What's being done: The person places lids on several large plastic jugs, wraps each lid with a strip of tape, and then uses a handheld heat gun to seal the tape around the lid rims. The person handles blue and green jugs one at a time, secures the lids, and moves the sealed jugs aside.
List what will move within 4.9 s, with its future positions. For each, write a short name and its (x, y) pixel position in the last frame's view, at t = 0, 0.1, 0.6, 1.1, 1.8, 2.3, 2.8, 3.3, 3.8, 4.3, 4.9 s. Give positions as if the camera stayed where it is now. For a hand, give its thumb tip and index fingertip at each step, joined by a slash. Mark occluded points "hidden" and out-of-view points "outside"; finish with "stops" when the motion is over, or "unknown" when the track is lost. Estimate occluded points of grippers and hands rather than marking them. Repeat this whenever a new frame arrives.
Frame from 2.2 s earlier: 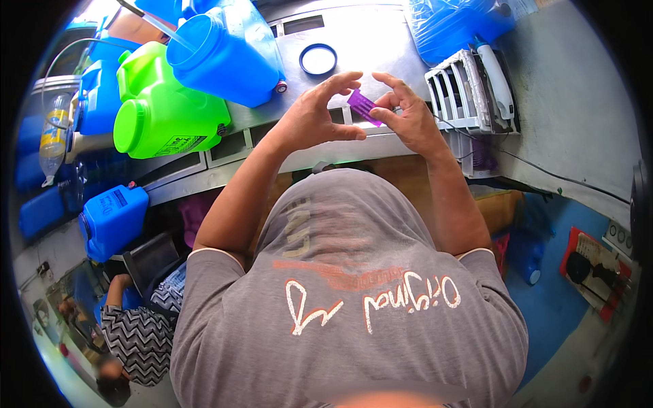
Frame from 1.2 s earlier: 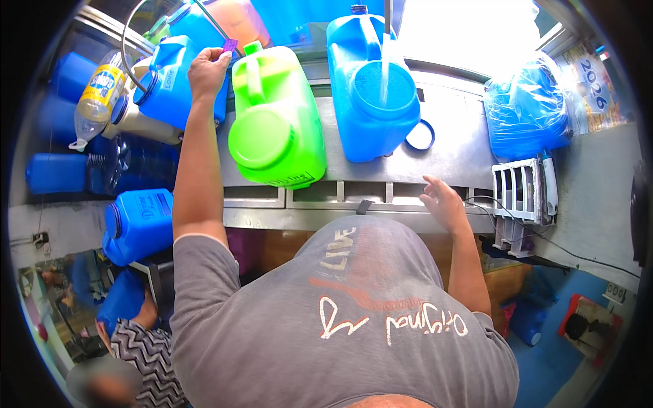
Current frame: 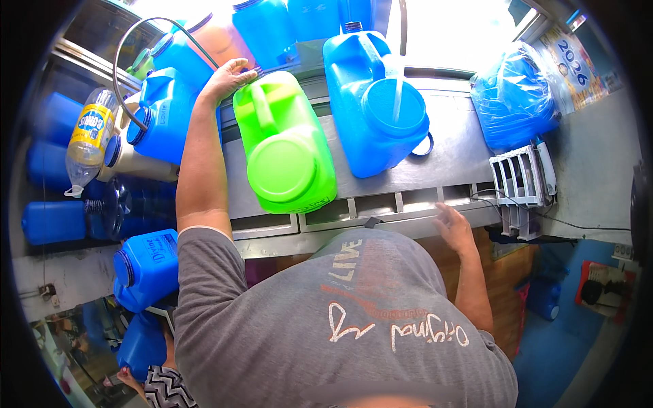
left hand: (256, 72)/(246, 63) (257, 71)/(249, 63) (233, 70)/(232, 64) (190, 87)/(183, 77) (239, 151)/(215, 139) (243, 166)/(208, 164) (218, 173)/(209, 160) (202, 170)/(193, 164) (227, 167)/(197, 167) (244, 169)/(210, 165) (278, 184)/(231, 159)
right hand: (435, 223)/(439, 205) (437, 224)/(440, 205) (455, 229)/(460, 216) (533, 228)/(525, 229) (516, 213)/(519, 209) (526, 214)/(532, 215) (494, 217)/(496, 220) (515, 221)/(516, 219) (516, 220)/(515, 221) (520, 217)/(521, 216) (526, 229)/(528, 228)

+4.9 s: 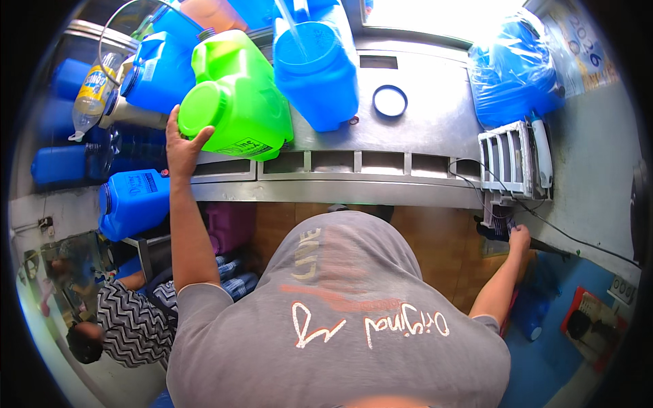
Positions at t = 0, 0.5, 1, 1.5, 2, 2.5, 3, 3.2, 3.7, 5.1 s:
large dark printed seal band: (511, 223) (416, 185) (286, 164) (249, 145) (200, 132) (194, 153) (205, 145) (203, 139) (205, 125) (212, 109)
left hand: (210, 127)/(177, 107) (217, 131)/(184, 102) (256, 167)/(227, 122) (245, 145)/(247, 143) (180, 123)/(184, 121) (169, 138)/(175, 136) (172, 131)/(183, 126) (172, 129)/(184, 123) (180, 114)/(188, 113) (191, 108)/(194, 96)
right hand: (513, 229)/(516, 229) (424, 191)/(421, 184) (292, 176)/(288, 165) (297, 145)/(298, 141) (375, 83)/(378, 77) (343, 40)/(335, 31) (346, 53)/(351, 38) (356, 48)/(367, 34) (357, 152)/(356, 151) (216, 87)/(228, 74)

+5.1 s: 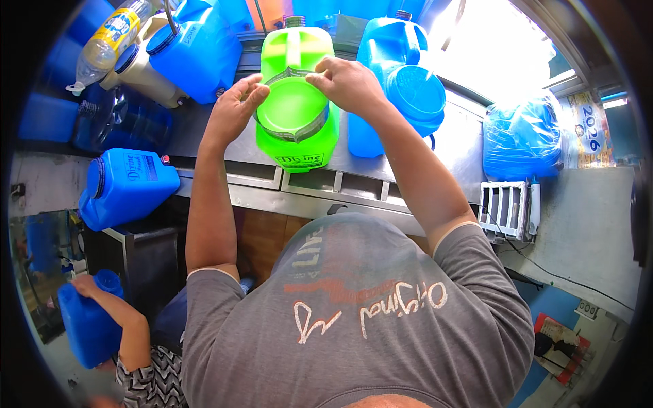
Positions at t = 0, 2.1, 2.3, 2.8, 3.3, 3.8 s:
large dark printed seal band: (292, 106) (316, 70) (315, 71) (321, 72) (328, 62) hidden
left hand: (271, 95)/(263, 80) (315, 143)/(273, 97) (321, 139)/(272, 101) (303, 155)/(255, 107) (313, 141)/(270, 97) (308, 139)/(252, 107)
right hand: (310, 81)/(320, 72) (312, 97)/(319, 73) (311, 93)/(314, 70) (305, 86)/(324, 64) (318, 107)/(324, 84) (423, 116)/(423, 111)

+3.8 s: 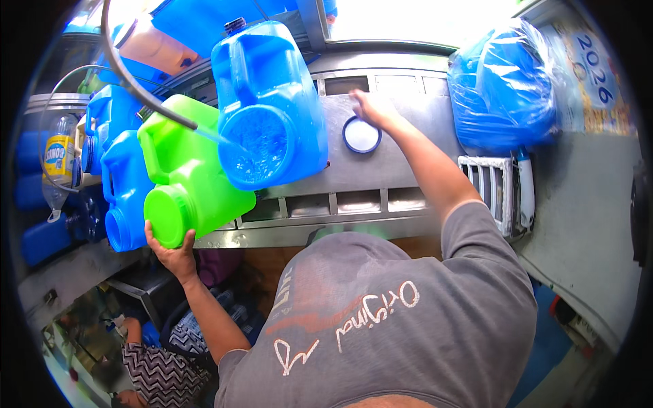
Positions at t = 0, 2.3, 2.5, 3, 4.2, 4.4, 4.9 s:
large dark printed seal band: hidden (306, 216) (281, 230) (218, 266) (177, 196) (184, 202) (181, 216)
left hand: (192, 229)/(149, 221) (197, 231)/(150, 203) (187, 236)/(148, 202) (215, 281)/(191, 253) (152, 203)/(147, 196) (150, 197)/(151, 186) (157, 206)/(131, 184)
right hand: (350, 108)/(351, 100) (318, 220)/(314, 216) (290, 237)/(290, 227) (240, 271)/(223, 268) (166, 180)/(176, 153) (157, 176)/(162, 149) (203, 228)/(197, 212)

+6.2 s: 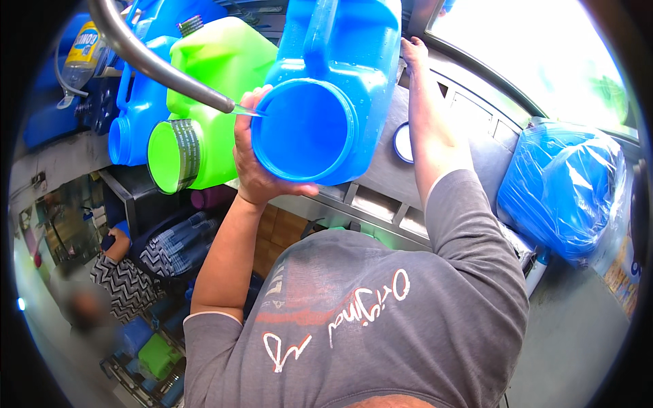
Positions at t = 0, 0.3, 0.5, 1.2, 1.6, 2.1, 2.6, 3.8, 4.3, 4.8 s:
dark blue screw lid: (407, 143) (407, 143) (407, 143) (407, 143) (414, 148) (358, 211) (211, 271) outside outside (343, 381)
translucent white inner cap: (407, 143) (407, 143) (407, 143) (407, 143) (414, 147) (365, 202) hidden (268, 305) (294, 227) (306, 230)
left hand: (319, 197)/(249, 98) (325, 196)/(254, 99) (328, 198)/(254, 101) (332, 200)/(251, 102) (330, 194)/(252, 95) (305, 169)/(279, 129) (250, 176)/(303, 172) (287, 198)/(347, 198) (357, 140)/(361, 70) (365, 147)/(368, 77)
right hand: (397, 37)/(411, 39) (394, 35)/(410, 34) (392, 35)/(409, 32) (410, 64)/(414, 47) (426, 132)/(428, 127) (382, 186)/(392, 177) (272, 228)/(285, 168) (322, 297)/(346, 209) (371, 288)/(412, 212) (395, 246)/(430, 179)

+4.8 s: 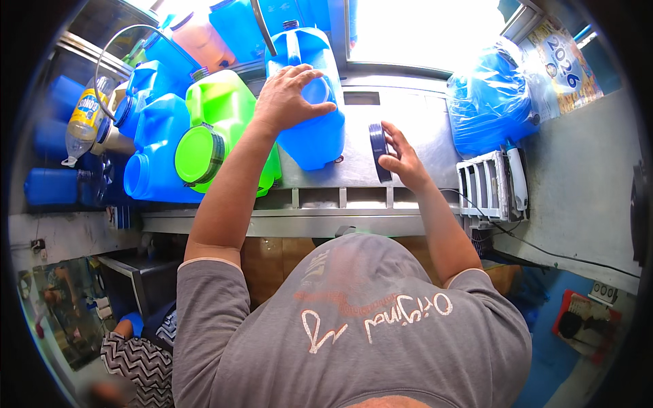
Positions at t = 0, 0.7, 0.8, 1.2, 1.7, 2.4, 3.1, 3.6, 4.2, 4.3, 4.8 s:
dark blue screw lid: (380, 152) (403, 138) (407, 140) (383, 136) (282, 105) (297, 97) (274, 82) (280, 88) (295, 91) stops
purple printed seal band: hidden hidden hidden hidden hidden hidden (472, 243) (471, 242) (450, 243) (435, 237) (377, 193)
left hand: (331, 108)/(318, 71) (328, 99)/(305, 67) (327, 100)/(304, 68) (335, 105)/(307, 64) (316, 126)/(263, 84) (308, 116)/(272, 77) (276, 102)/(246, 79) (290, 110)/(245, 84) (307, 118)/(259, 82) (309, 118)/(260, 81) (281, 85)/(259, 67)
right hand: (380, 161)/(383, 124) (400, 141)/(410, 99) (403, 141)/(411, 100) (376, 132)/(386, 85) (278, 118)/(288, 67) (393, 227)/(404, 215) (478, 248)/(478, 249) (475, 243)/(477, 240) (452, 239)/(449, 236) (443, 233)/(440, 231) (380, 183)/(374, 167)

